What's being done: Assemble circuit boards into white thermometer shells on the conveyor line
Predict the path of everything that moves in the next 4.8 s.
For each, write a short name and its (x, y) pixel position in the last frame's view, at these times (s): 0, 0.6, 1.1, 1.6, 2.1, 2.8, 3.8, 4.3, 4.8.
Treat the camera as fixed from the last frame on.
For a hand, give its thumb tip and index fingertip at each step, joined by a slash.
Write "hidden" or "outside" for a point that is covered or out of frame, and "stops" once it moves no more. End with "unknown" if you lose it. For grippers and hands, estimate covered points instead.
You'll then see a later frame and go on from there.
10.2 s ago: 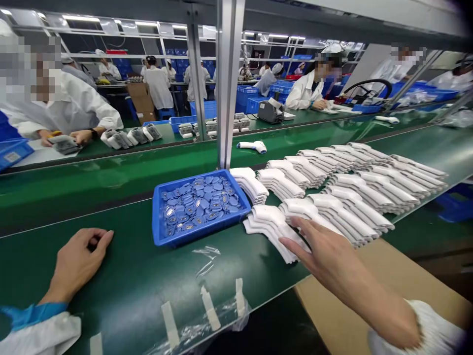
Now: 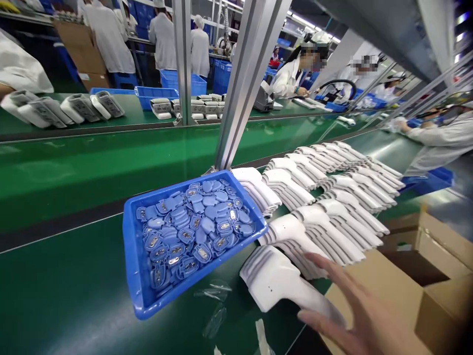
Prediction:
white thermometer half shell: (287, 280) (287, 280) (287, 280) (287, 280) (287, 280) (287, 280) hidden hidden outside
right hand: (307, 296)/(311, 253) (312, 260)/(315, 240) (282, 281)/(294, 272) outside outside outside unknown

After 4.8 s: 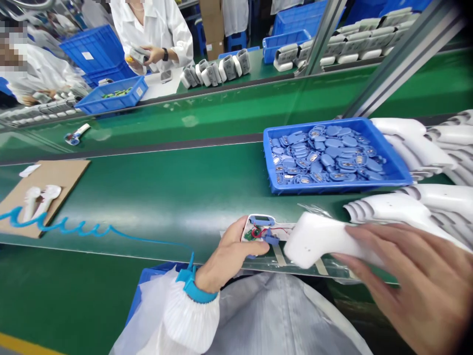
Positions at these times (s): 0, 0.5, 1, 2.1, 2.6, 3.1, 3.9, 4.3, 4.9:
thermometer body with circuit board: (271, 233) (273, 236) (267, 221) (233, 225) (223, 206) (266, 226) (261, 212) (263, 222) (244, 224)
white thermometer half shell: (329, 240) (276, 242) (260, 230) (234, 232) (226, 205) (266, 224) (261, 211) (265, 225) (245, 227)
small blue battery cover: hidden hidden hidden hidden (299, 164) (293, 194) hidden hidden (279, 245)
left hand: (269, 244)/(271, 228) (281, 248)/(272, 235) (272, 239)/(273, 230) (225, 237)/(220, 228) (229, 208)/(222, 201) (276, 216)/(273, 218) (269, 213)/(267, 205) (255, 203)/(249, 221) (228, 195)/(228, 220)
right hand: (341, 252)/(339, 234) (286, 247)/(284, 228) (251, 204)/(261, 215) (280, 163)/(277, 163) (301, 163)/(291, 164) (289, 185)/(281, 196) (276, 206)/(267, 193) (288, 223)/(281, 216) (262, 217)/(260, 232)

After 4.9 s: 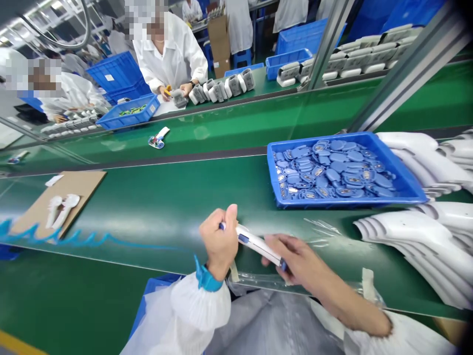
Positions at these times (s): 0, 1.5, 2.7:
thermometer body with circuit board: (248, 240) (209, 122) (209, 122)
white thermometer half shell: (248, 244) (208, 119) (208, 119)
thermometer body with circuit board: (158, 139) (178, 118) (298, 281)
left hand: (232, 211)/(232, 235) (175, 130)/(176, 134) (296, 281)/(297, 272)

